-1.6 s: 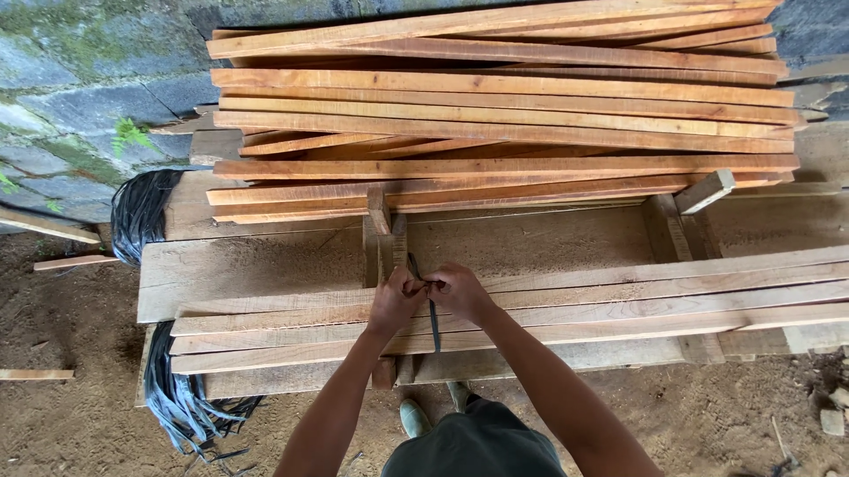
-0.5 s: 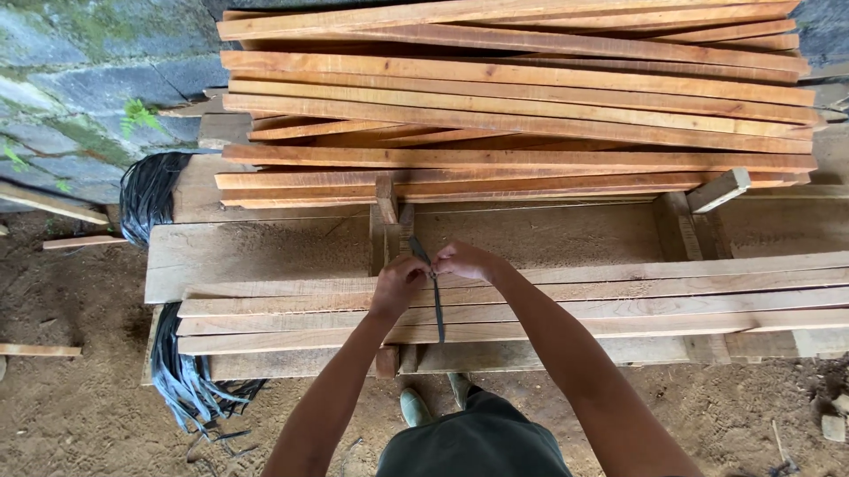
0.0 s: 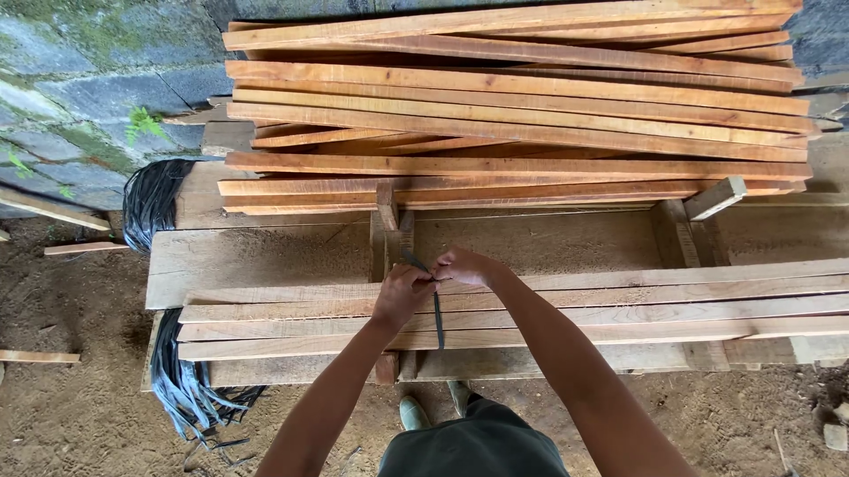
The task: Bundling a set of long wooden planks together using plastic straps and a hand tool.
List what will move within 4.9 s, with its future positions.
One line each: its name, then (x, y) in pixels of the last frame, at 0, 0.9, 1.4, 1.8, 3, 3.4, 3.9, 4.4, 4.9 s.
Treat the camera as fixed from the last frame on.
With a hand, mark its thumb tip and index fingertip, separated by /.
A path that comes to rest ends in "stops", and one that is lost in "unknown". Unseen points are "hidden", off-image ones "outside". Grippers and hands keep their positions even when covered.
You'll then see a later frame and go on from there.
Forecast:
left hand: (435, 284)/(429, 279) (429, 287)/(420, 290) (441, 284)/(432, 294) (432, 282)/(432, 281) (419, 287)/(424, 285) (373, 289)/(368, 286) (370, 287)/(363, 279) (370, 292)/(360, 265) (371, 315)/(362, 279)
right hand: (432, 278)/(435, 282) (438, 269)/(440, 268) (440, 265)/(442, 262) (440, 263)/(439, 261) (441, 236)/(449, 242) (470, 276)/(480, 279) (465, 275)/(480, 282) (468, 272)/(477, 281) (471, 291)/(487, 268)

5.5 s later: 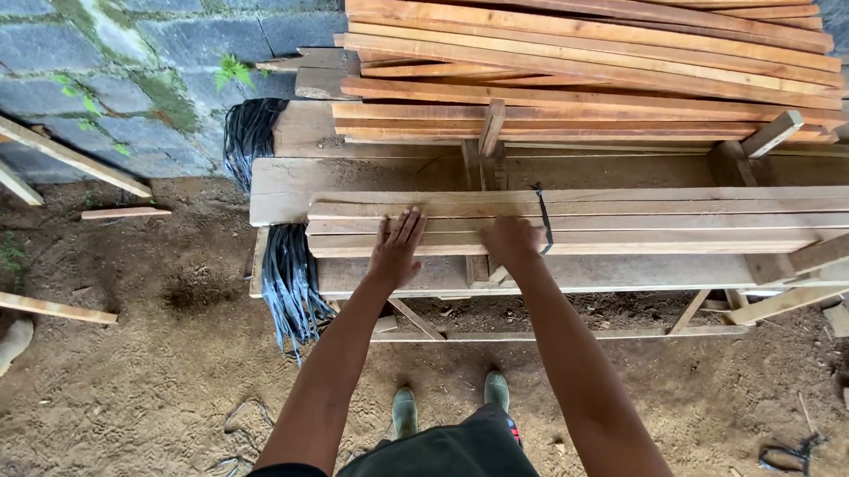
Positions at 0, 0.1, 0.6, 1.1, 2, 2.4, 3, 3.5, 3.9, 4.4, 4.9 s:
black plastic strap: hidden hidden hidden hidden (284, 191) (402, 196) (554, 192) (625, 173) (616, 145) (600, 106) (669, 90)
left hand: (418, 264)/(423, 215) (420, 267)/(423, 216) (385, 263)/(388, 253) (289, 265)/(276, 264) (293, 200)/(295, 199) (403, 206)/(402, 204) (545, 185)/(552, 177) (577, 154)/(587, 156) (536, 125)/(546, 127) (479, 85)/(487, 84) (567, 70)/(573, 70)
right hand: (478, 232)/(498, 236) (468, 233)/(496, 230) (471, 227)/(495, 227) (467, 225)/(493, 226) (469, 226)/(496, 228) (442, 211)/(431, 204) (567, 204)/(563, 219) (678, 196)/(667, 201) (701, 163)/(692, 165) (724, 132)/(714, 135) (798, 104)/(789, 103)

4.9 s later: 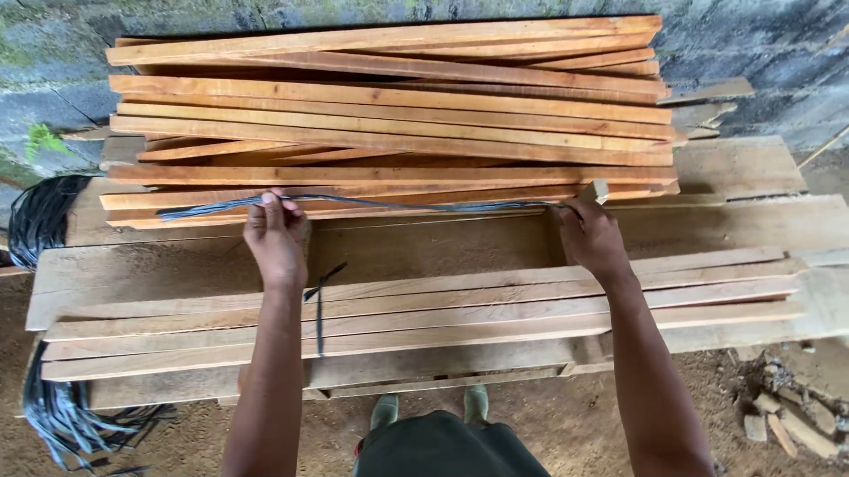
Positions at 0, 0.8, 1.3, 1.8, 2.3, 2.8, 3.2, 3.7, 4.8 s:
black plastic strap: (405, 205) (510, 226) (531, 229) (525, 251) (526, 248) (524, 252) (519, 259) (596, 263) (493, 354)
left hand: (263, 197)/(278, 194) (466, 221)/(475, 221) (508, 281)/(478, 256) (506, 352)/(503, 291) (506, 344)/(504, 287) (508, 340)/(516, 299) (518, 378)/(526, 373) (536, 341)/(524, 336) (529, 357)/(543, 347)
right hand: (562, 210)/(557, 206) (542, 235)/(534, 232) (548, 237)/(544, 245) (535, 256)/(538, 266) (535, 255)/(540, 261) (532, 256)/(531, 258) (541, 257)/(537, 260) (542, 262)/(540, 266) (558, 254)/(556, 265)

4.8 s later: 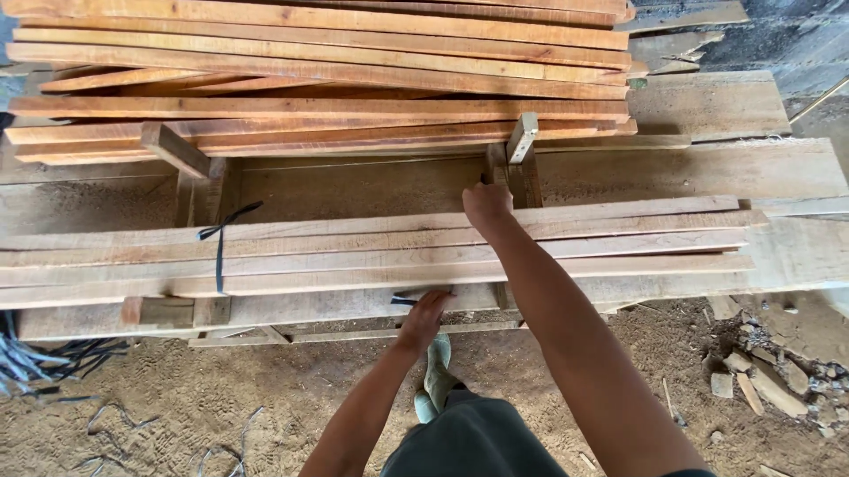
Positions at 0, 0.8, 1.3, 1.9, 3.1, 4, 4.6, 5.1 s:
black plastic strap: (405, 299) (480, 246) (476, 302) (476, 247) (482, 220) (484, 209) (483, 227) (482, 230)
left hand: (441, 304)/(455, 294) (466, 329)/(476, 322) (481, 325)/(490, 319) (480, 210)/(485, 204) (484, 190)/(485, 190) (486, 197)/(480, 193) (484, 196)/(481, 195) (489, 197)/(487, 209)
right hand: (479, 200)/(477, 212) (490, 297)/(493, 266) (497, 231)/(496, 224) (498, 185)/(485, 177) (491, 178)/(487, 185) (489, 154)/(490, 151) (486, 181)/(483, 189) (501, 186)/(493, 193)

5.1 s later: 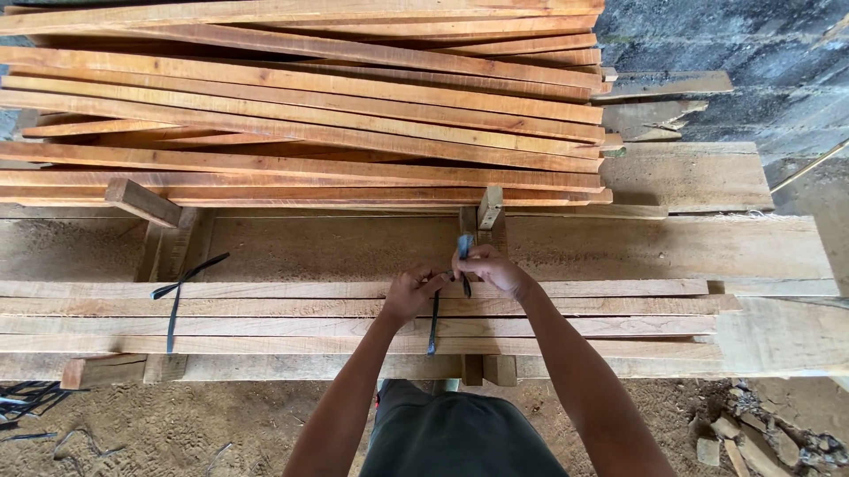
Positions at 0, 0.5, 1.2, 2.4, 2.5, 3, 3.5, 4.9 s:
black plastic strap: (435, 307) (436, 302) (436, 294) (442, 311) (439, 312) (432, 311) (445, 307) (453, 305)
left hand: (443, 276)/(441, 285) (444, 265)/(432, 290) (426, 255)/(433, 259) (432, 266)/(435, 262) stops
right hand: (458, 262)/(451, 267) (457, 266)/(446, 260) (464, 257)/(465, 251) (430, 308)/(440, 284) (430, 309)/(436, 281) (416, 298)/(428, 283) (437, 302)/(448, 285) (445, 311)/(458, 288)

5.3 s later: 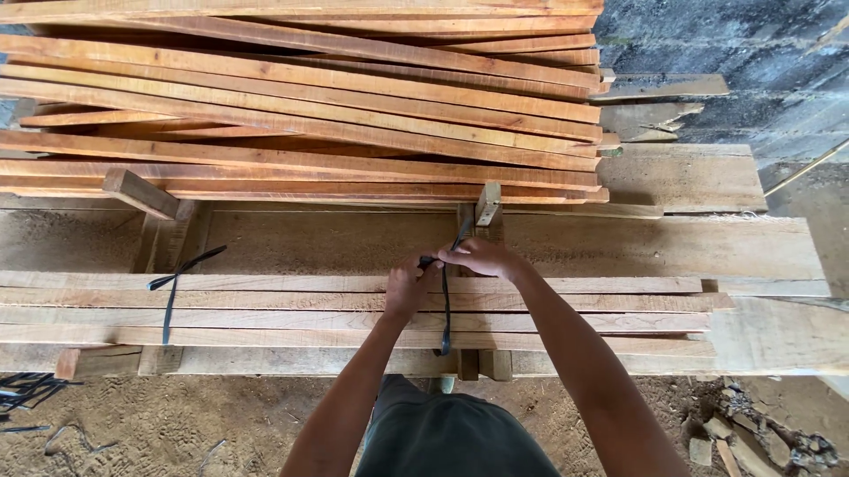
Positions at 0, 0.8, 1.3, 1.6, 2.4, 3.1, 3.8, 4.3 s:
left hand: (440, 260)/(436, 255) (445, 245)/(433, 269) (427, 275)/(417, 285) (424, 254)/(426, 263) (424, 263)/(439, 279) (431, 288)/(441, 306) (429, 270)/(443, 281) (428, 273)/(438, 295)
right hand: (449, 255)/(450, 258) (452, 254)/(449, 260) (463, 240)/(463, 255) (461, 220)/(448, 231) (458, 226)/(455, 235) (456, 222)/(434, 236) (451, 225)/(449, 236) (448, 226)/(450, 239)

